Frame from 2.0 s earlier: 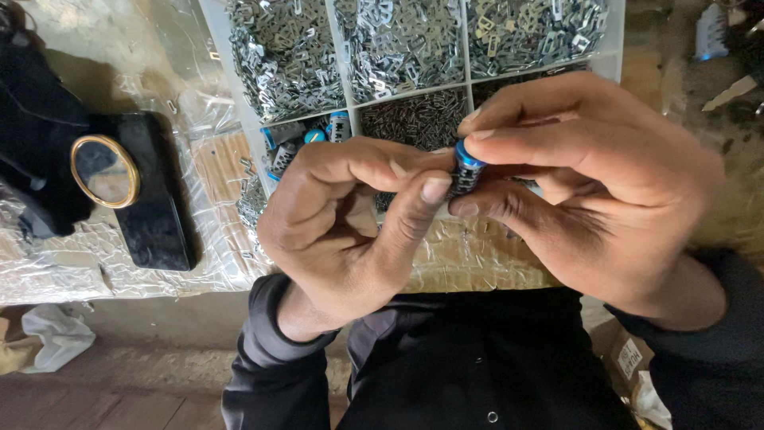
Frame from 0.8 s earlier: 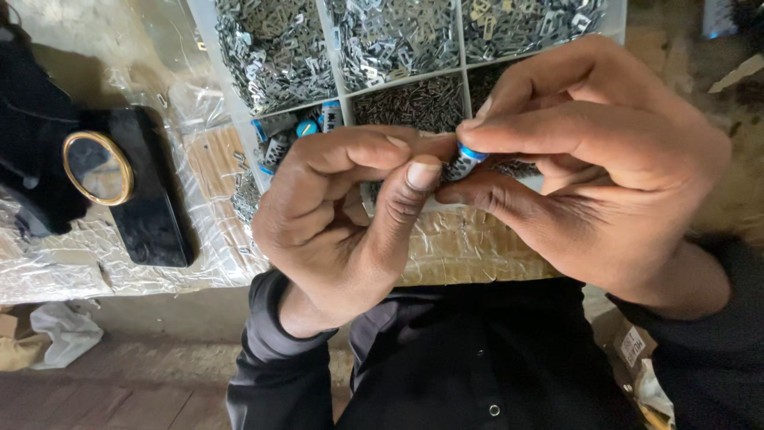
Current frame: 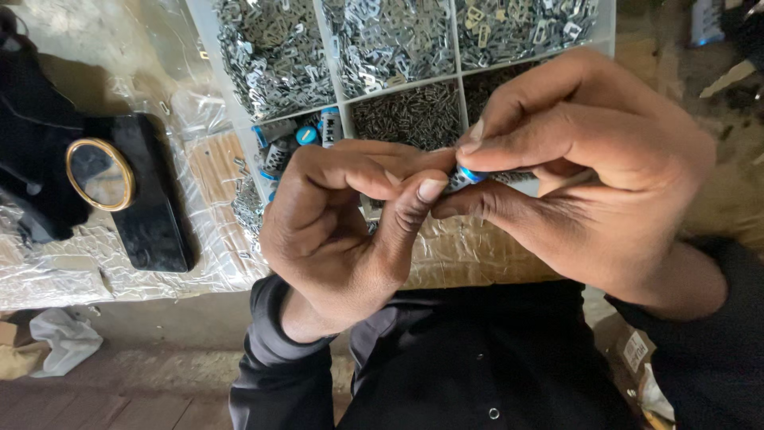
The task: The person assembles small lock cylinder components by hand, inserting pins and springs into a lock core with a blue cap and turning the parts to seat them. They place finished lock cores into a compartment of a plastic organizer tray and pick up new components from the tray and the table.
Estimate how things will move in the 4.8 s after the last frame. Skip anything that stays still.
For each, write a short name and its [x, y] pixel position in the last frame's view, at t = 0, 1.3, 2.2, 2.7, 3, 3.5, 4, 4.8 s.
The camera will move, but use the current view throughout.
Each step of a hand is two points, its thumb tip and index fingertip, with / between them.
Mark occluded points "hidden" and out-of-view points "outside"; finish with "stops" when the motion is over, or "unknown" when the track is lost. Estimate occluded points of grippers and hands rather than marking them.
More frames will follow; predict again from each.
lock core with blue cap: [464, 176] [474, 124] [476, 130] [467, 148] [477, 137] [475, 145] [447, 165] [481, 128]
left hand: [425, 178]/[384, 176] [424, 147]/[418, 142] [427, 130]/[403, 111] [433, 164]/[394, 140] [439, 144]/[427, 130] [433, 168]/[423, 157] [415, 181]/[398, 185] [380, 135]/[354, 142]
right hand: [442, 188]/[470, 145] [475, 151]/[491, 95] [469, 154]/[491, 101] [472, 165]/[491, 111] [471, 164]/[495, 105] [469, 161]/[491, 113] [442, 176]/[459, 148] [466, 161]/[478, 109]

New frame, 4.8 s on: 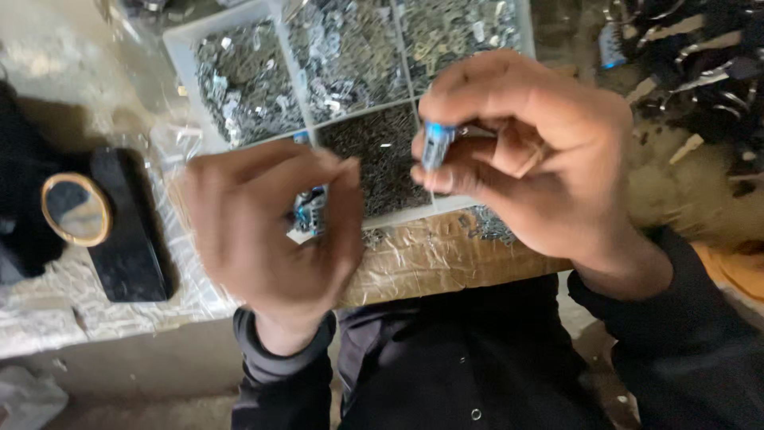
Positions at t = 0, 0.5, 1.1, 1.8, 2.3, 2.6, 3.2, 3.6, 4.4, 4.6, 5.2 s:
lock core with blue cap: [436, 143] [590, 276] [537, 296] [591, 250] [507, 325] [471, 353] [468, 319] [461, 322] [417, 342] [446, 338] [459, 316]
left hand: [348, 155]/[324, 161] [522, 286]/[544, 253] [608, 283]/[703, 258] [458, 284]/[463, 271] [384, 291]/[392, 281] [418, 283]/[395, 243] [411, 296]/[415, 282] [438, 327]/[431, 323] [335, 300]/[301, 270] [349, 307]/[354, 306] [438, 339]/[450, 330]
right hand: [426, 173]/[430, 127] [569, 299]/[601, 264] [530, 318]/[552, 289] [570, 274]/[620, 234] [508, 348]/[512, 298] [473, 370]/[473, 330] [468, 344]/[471, 307] [465, 339]/[465, 299] [431, 359]/[412, 319] [457, 355]/[442, 318] [470, 337]/[466, 299]

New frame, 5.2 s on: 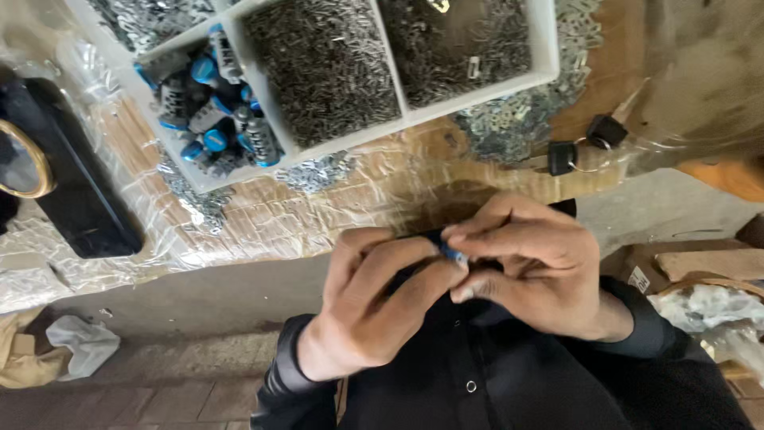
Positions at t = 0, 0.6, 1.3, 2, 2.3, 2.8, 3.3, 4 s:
lock core with blue cap: [455, 256] [497, 279] [416, 313] [456, 273] [460, 258] [455, 289] [509, 260] [455, 259]
left hand: [431, 281]/[442, 271] [416, 238]/[421, 232] [404, 317]/[389, 270] [341, 251]/[304, 230] [380, 268]/[382, 270] [454, 298]/[443, 244] [413, 227]/[406, 233] [439, 280]/[428, 279]
right hand: [467, 277]/[461, 236] [498, 301]/[501, 260] [436, 330]/[408, 300] [466, 291]/[453, 245] [467, 284]/[463, 232] [472, 322]/[462, 279] [517, 283]/[518, 233] [464, 280]/[461, 235]

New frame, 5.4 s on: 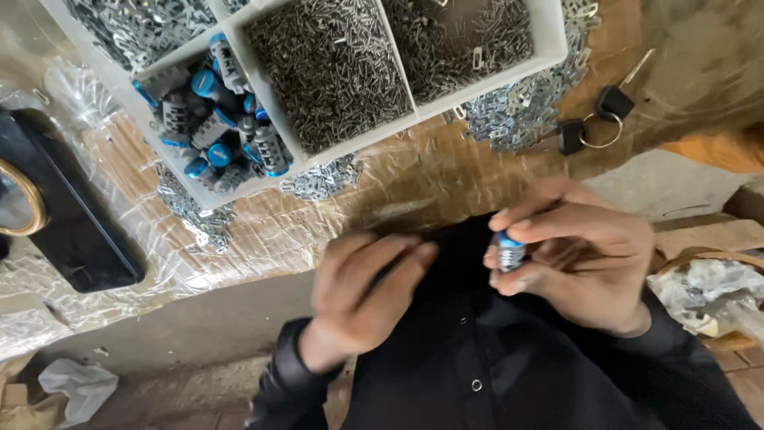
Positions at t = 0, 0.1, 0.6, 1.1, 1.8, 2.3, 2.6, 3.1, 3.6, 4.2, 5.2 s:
lock core with blue cap: [510, 252] [477, 255] [446, 286] [557, 179] hidden hidden hidden hidden [358, 233] hidden [357, 82]
black-headed keys on a ring: [596, 124] [596, 124] [596, 124] [516, 147] [395, 257] [413, 259] [410, 260] [367, 267] hidden hidden hidden
left hand: [436, 249]/[428, 249] [417, 285]/[415, 290] [465, 302]/[458, 270] [453, 170]/[467, 147] [401, 224]/[403, 209] [421, 215]/[421, 206] [415, 213]/[406, 210] [384, 231]/[380, 226] [335, 181]/[328, 178] [431, 202]/[407, 177] [321, 153]/[289, 124]
right hand: [510, 267]/[514, 225] [483, 273]/[481, 238] [463, 313]/[457, 273] [554, 178]/[579, 165] [451, 195]/[434, 184] [452, 206]/[438, 194] [444, 206]/[427, 191] [441, 207]/[437, 190] [372, 234]/[370, 224] [472, 242]/[477, 229] [376, 68]/[317, 21]

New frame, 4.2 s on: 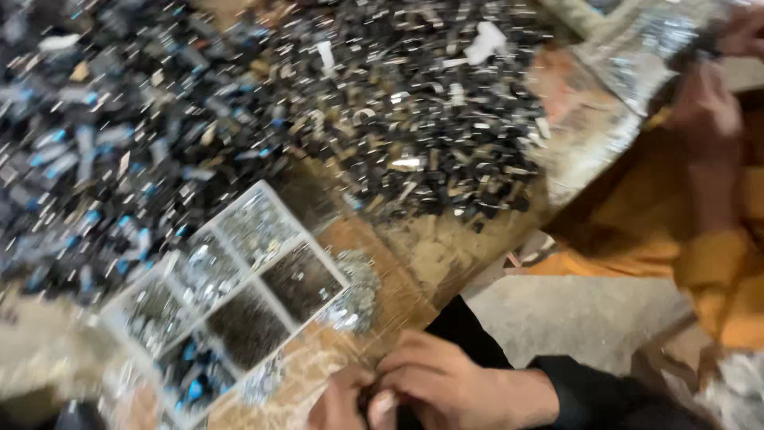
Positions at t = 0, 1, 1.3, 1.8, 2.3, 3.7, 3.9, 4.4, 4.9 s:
lock core with blue cap: hidden [271, 320] [286, 281] [286, 309] [295, 316] [290, 313] [284, 314] [280, 298] [288, 312]
left hand: [382, 381]/[364, 367] [256, 364]/[232, 353] [273, 319]/[259, 313] [273, 327]/[253, 328] [276, 331]/[255, 334] [265, 330]/[243, 337] [271, 327]/[243, 340] [266, 316]/[252, 310] [271, 332]/[254, 337]
right hand: [396, 401]/[387, 387] [279, 310]/[246, 300] [300, 272]/[279, 263] [301, 314]/[279, 290] [307, 315]/[292, 297] [298, 323]/[289, 298] [289, 327]/[282, 302] [291, 304]/[275, 278] [301, 315]/[292, 296]

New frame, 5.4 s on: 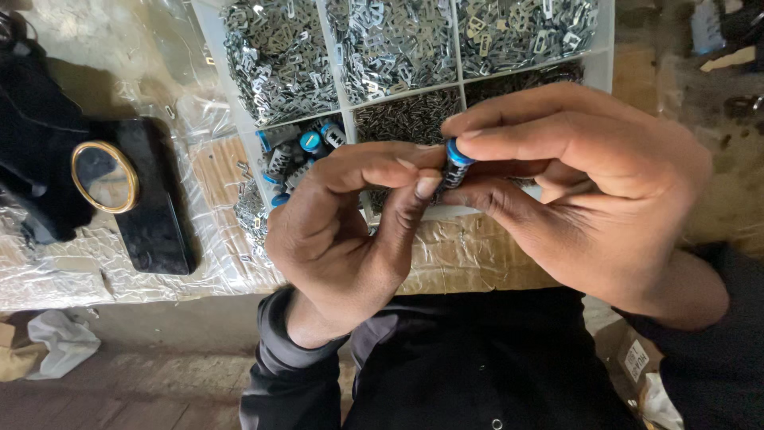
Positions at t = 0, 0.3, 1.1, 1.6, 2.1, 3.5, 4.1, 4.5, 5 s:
lock core with blue cap: [456, 164] [456, 164] [477, 131] [469, 155] [472, 167] [458, 159] [458, 171] stops
left hand: [423, 182]/[398, 173] [432, 187]/[404, 177] [434, 141]/[425, 132] [428, 170]/[404, 165] [437, 188]/[407, 172] [435, 170]/[400, 172] [434, 173]/[396, 179] [430, 177]/[392, 173] [431, 193]/[391, 178]
right hand: [469, 174]/[477, 140] [460, 174]/[468, 145] [476, 150]/[483, 96] [477, 173]/[489, 130] [467, 185]/[484, 149] [468, 175]/[463, 141] [451, 192]/[470, 155] [462, 192]/[470, 142] [462, 193]/[474, 148]

